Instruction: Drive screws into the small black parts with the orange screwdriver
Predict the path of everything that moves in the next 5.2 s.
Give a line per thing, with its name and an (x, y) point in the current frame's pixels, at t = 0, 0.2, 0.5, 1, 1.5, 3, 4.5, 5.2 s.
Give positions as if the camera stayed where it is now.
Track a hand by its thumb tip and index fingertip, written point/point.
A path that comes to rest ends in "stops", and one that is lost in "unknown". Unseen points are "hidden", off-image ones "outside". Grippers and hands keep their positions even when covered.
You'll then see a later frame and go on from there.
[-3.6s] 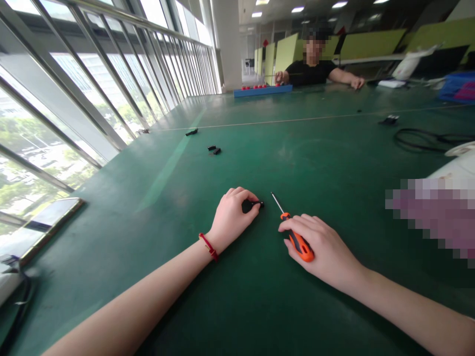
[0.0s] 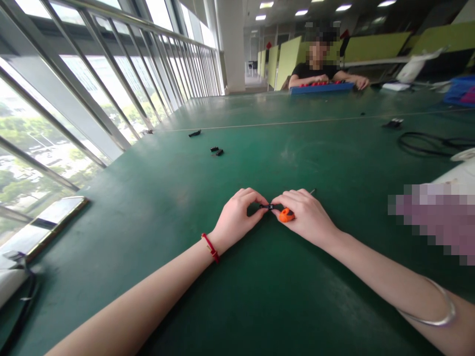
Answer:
orange and black screwdriver: (289, 213) (291, 212) (315, 209) (308, 202) (314, 218) (311, 206) (310, 207) (305, 200)
small black plastic part: (259, 207) (258, 207) (262, 207) (257, 206) (253, 202) (258, 193) (258, 193) (255, 188)
left hand: (264, 209)/(266, 209) (264, 209)/(264, 205) (257, 205)/(266, 199) (262, 208)/(264, 206) (257, 202)/(259, 201) (262, 193)/(264, 191) (262, 194)/(264, 192) (259, 188)/(261, 187)
right hand: (276, 209)/(273, 209) (279, 206)/(272, 202) (297, 201)/(297, 192) (297, 202)/(297, 198) (296, 210)/(297, 216) (295, 202)/(298, 204) (294, 203)/(299, 195) (292, 198)/(290, 195)

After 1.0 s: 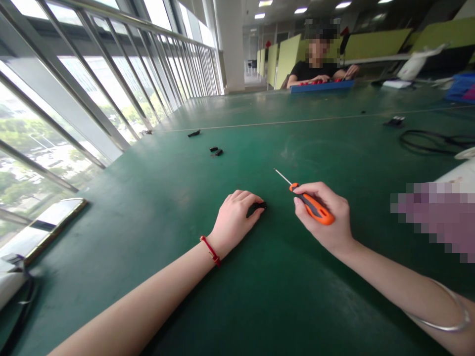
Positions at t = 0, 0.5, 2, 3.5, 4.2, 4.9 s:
orange and black screwdriver: (309, 203) (315, 219) (312, 207) (311, 208) (306, 200) (288, 200)
small black plastic part: (257, 207) (252, 202) (257, 193) (257, 193) (254, 188) (259, 189)
left hand: (262, 209)/(263, 206) (257, 202)/(259, 201) (261, 193)/(264, 192) (262, 194)/(264, 193) (259, 188)/(261, 187) (267, 207)/(270, 202)
right hand: (297, 202)/(297, 198) (296, 211)/(297, 217) (296, 203)/(298, 205) (294, 204)/(300, 196) (292, 198)/(290, 196) (277, 209)/(274, 201)

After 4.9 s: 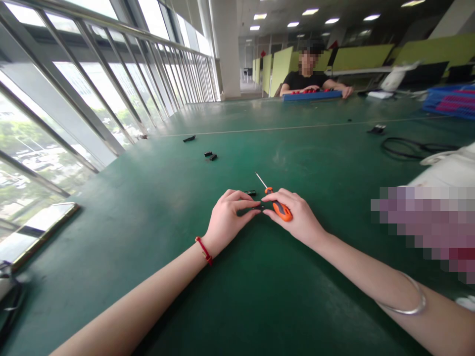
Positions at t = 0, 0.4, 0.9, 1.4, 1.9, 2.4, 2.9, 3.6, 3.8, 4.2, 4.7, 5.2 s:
orange and black screwdriver: (276, 203) (273, 206) (273, 209) (278, 201) (278, 201) (279, 203) (279, 204) (278, 204) (278, 204) (278, 204) (278, 204) (286, 201)
small black plastic part: (250, 193) (250, 193) (250, 193) (248, 194) (123, 205) (89, 222) (89, 223) (88, 224) (89, 223) (89, 224) (90, 223) (241, 185)
left hand: (257, 210)/(260, 205) (259, 213)/(261, 209) (257, 214)/(259, 213) (251, 198)/(252, 199) (134, 213)/(130, 212) (97, 227)/(91, 228) (86, 224)/(80, 227) (85, 221)/(81, 227) (85, 222)/(80, 227) (85, 223)/(80, 226) (92, 221)/(85, 226) (243, 189)/(244, 187)
right hand: (267, 212)/(264, 204) (265, 213)/(263, 210) (265, 213)/(262, 210) (272, 205)/(267, 202) (272, 208)/(266, 204) (272, 209)/(267, 206) (272, 209)/(267, 206) (272, 210)/(267, 207) (272, 210)/(267, 207) (272, 210)/(266, 207) (271, 210)/(266, 207) (276, 203)/(275, 196)

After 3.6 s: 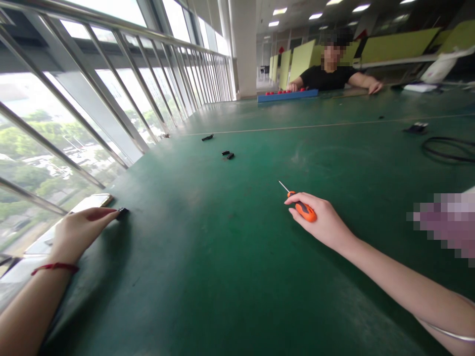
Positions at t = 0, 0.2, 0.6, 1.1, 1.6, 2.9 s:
orange and black screwdriver: (300, 206) (300, 206) (299, 206) (300, 206) (310, 203) (325, 207)
small black plastic part: (121, 213) (122, 213) (122, 213) (123, 212) (260, 184) (271, 188)
left hand: (119, 210)/(115, 215) (119, 211)/(115, 215) (119, 211)/(114, 214) (125, 210)/(119, 215) (262, 188)/(263, 187) (273, 191)/(276, 191)
right hand: (293, 212)/(287, 208) (293, 212)/(287, 208) (292, 211)/(286, 208) (292, 212)/(286, 208) (298, 204)/(298, 197) (310, 203)/(312, 203)

